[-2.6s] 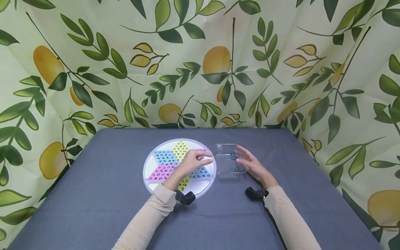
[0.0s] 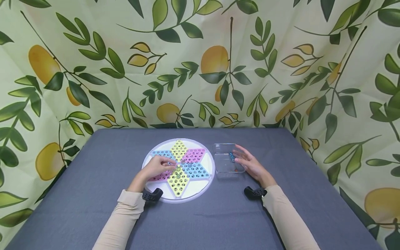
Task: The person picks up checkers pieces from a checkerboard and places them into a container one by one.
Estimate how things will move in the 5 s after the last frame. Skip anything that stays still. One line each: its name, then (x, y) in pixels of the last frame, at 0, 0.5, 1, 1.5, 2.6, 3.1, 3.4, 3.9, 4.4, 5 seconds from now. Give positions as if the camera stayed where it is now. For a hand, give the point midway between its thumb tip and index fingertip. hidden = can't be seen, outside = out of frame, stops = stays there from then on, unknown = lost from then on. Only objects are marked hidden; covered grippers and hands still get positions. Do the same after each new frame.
reddish glass marble: hidden (175, 167) (175, 167) (175, 167) (182, 158) (190, 156) (196, 155) (203, 154) (208, 155) (215, 159)
left hand: (176, 167) (176, 170) (176, 171) (176, 170) (184, 160) (191, 157) (197, 156) (204, 156) (209, 156) (217, 161)

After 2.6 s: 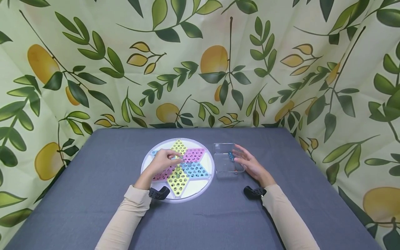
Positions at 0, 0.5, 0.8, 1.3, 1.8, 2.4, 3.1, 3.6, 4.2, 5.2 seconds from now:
reddish glass marble: (182, 158) (189, 155) (196, 154) (203, 154) (208, 154) (214, 159) (219, 161) hidden hidden (236, 168)
left hand: (183, 160) (191, 157) (196, 156) (203, 155) (209, 156) (217, 161) (221, 164) (221, 163) (209, 162) (189, 160)

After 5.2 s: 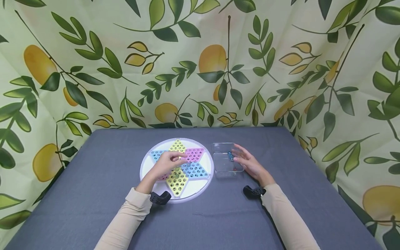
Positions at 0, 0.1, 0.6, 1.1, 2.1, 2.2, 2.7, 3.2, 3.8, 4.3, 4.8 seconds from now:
yellow-green glass marble: (177, 169) (177, 169) hidden hidden (178, 168) (178, 168) (180, 165) (186, 158) (190, 156) (197, 154) (204, 153)
left hand: (188, 160) (187, 160) (181, 165) (180, 169) (179, 171) (179, 170) (181, 168) (186, 160) (191, 156) (197, 155) (204, 155)

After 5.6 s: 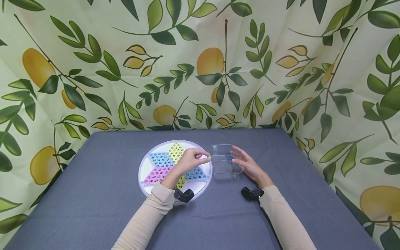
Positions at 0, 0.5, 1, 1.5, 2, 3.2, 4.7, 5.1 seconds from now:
yellow-green glass marble: (210, 157) (214, 160) (216, 162) (232, 175) stops
left hand: (212, 159) (217, 162) (218, 164) (218, 164) (211, 163) (188, 164) (177, 180) (177, 181)

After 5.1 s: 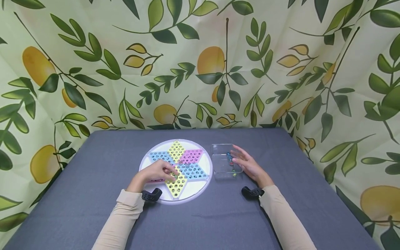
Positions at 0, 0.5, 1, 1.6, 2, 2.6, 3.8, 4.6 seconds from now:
green glass marble: (176, 176) (176, 176) (179, 168) (186, 161) (190, 159) (199, 157) (213, 160) (216, 163)
left hand: (177, 180) (177, 179) (179, 172) (187, 164) (192, 161) (200, 159) (215, 161) (219, 165)

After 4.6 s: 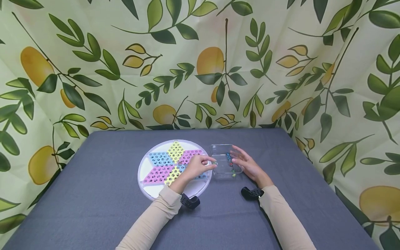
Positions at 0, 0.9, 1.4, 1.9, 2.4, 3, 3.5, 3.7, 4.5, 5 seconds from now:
green glass marble: (216, 164) (232, 176) stops
left hand: (218, 165) (208, 161) (199, 159) (191, 159) (185, 159) (184, 163) (183, 164) (182, 165) (182, 165) (183, 161)

